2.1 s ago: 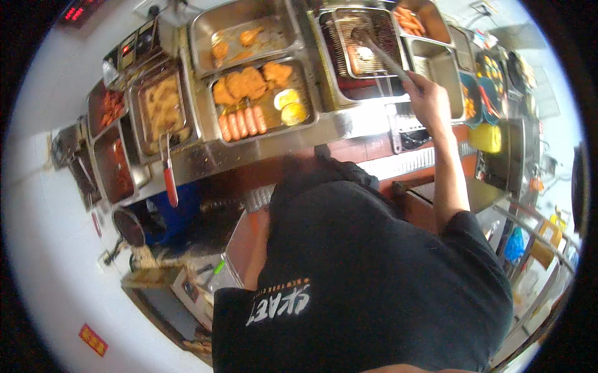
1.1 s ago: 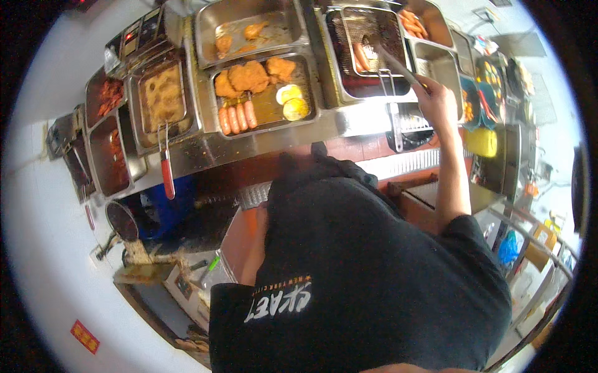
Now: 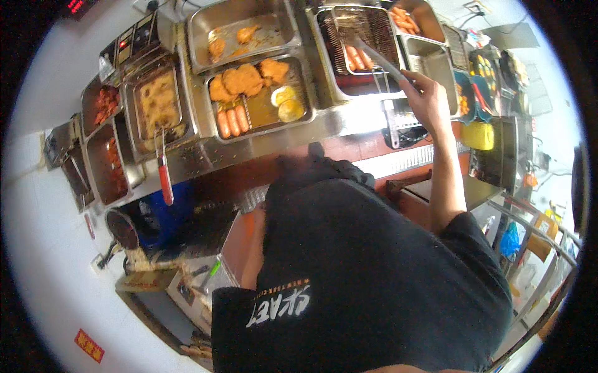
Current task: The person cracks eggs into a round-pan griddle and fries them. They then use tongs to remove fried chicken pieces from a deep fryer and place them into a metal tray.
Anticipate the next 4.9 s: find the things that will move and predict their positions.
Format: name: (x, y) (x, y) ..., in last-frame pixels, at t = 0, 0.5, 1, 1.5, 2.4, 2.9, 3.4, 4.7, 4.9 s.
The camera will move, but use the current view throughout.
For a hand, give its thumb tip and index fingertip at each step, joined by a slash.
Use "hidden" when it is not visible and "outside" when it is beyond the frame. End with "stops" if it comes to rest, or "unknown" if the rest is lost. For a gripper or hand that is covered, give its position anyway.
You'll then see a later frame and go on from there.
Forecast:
metal tongs: (385, 63) (269, 117) (399, 62) (258, 122) (262, 114) (346, 65) (422, 63) (379, 45) (258, 66)
sausage: (242, 118) (242, 117) (373, 55) stops
sausage: (233, 122) (233, 122) (233, 122) (235, 125) (380, 55) (380, 55) (380, 55) hidden hidden
sausage: (223, 125) (223, 125) (223, 125) (223, 125) (223, 125) (307, 33) (353, 21) stops
left hand: (267, 204)/(269, 204) (268, 213)/(270, 213) (265, 205)/(266, 205) (267, 212)/(268, 211) (268, 213)/(268, 212) (262, 200)/(261, 200) (391, 116)/(392, 120) (169, 169)/(168, 176) (171, 168)/(174, 171)
right hand: (395, 84)/(398, 78) (291, 120)/(294, 114) (411, 80)/(416, 73) (277, 123)/(280, 119) (287, 118)/(292, 112) (371, 87)/(371, 78) (437, 87)/(434, 82) (412, 79)/(408, 64) (300, 88)/(300, 70)

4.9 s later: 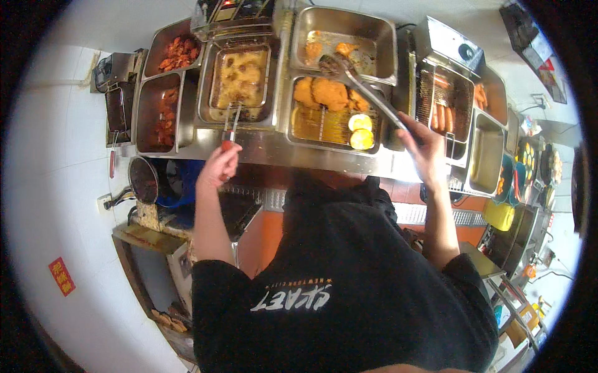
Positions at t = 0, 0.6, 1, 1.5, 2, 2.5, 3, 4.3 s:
metal tongs: (370, 95) (244, 81) (232, 87) (238, 89) (247, 93) (280, 86) (279, 97) (476, 124)
fried chicken piece: hidden (233, 78) (233, 78) (233, 78) (233, 78) (245, 81) (243, 83) (443, 94)
fried chicken piece: hidden (200, 95) (205, 86) (209, 90) (219, 93) (226, 74) stops
left hand: (237, 147)/(237, 150) (231, 167)/(228, 169) (232, 166)/(228, 166) (231, 168)/(229, 168) (234, 166)/(229, 169) (236, 165)/(231, 167) (238, 165)/(232, 167) (236, 170)/(231, 173)
right hand: (400, 132)/(403, 115) (270, 95)/(268, 83) (254, 98)/(249, 82) (267, 95)/(259, 79) (281, 99)/(272, 86) (307, 106)/(307, 101) (302, 112)/(298, 115) (474, 139)/(480, 138)

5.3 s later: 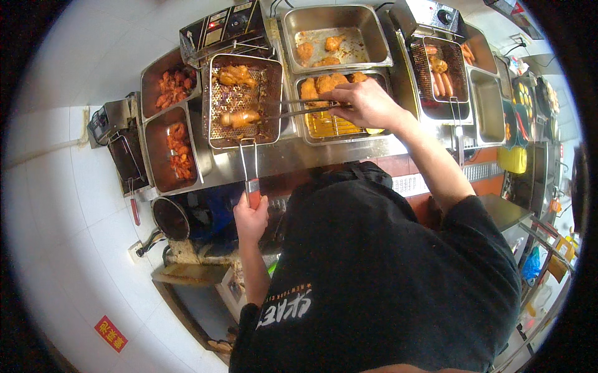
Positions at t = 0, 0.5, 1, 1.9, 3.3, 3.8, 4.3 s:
metal tongs: (297, 108) (287, 118) (326, 100) (374, 74) (376, 84) (466, 105) (478, 115)
red-handled fryer basket: (245, 101) (251, 94) (254, 90) (250, 95) (240, 94) (237, 80) (241, 82)
fried chicken piece: (240, 118) (245, 113) (273, 82) (437, 53) stops
fried chicken piece: (235, 76) (235, 76) (235, 76) (235, 76) (311, 44) (444, 66) (437, 81)
left hand: (265, 197)/(261, 200) (266, 193)/(261, 194) (273, 187)/(268, 191) (271, 193)/(265, 197) (271, 190)/(266, 190) (248, 171)/(246, 170) (254, 164)/(252, 164)
right hand: (331, 111)/(322, 97) (322, 128)/(315, 111) (368, 116)/(355, 111) (411, 101)/(410, 83) (418, 117)/(406, 112) (478, 125)/(479, 120) (465, 136)/(465, 138)

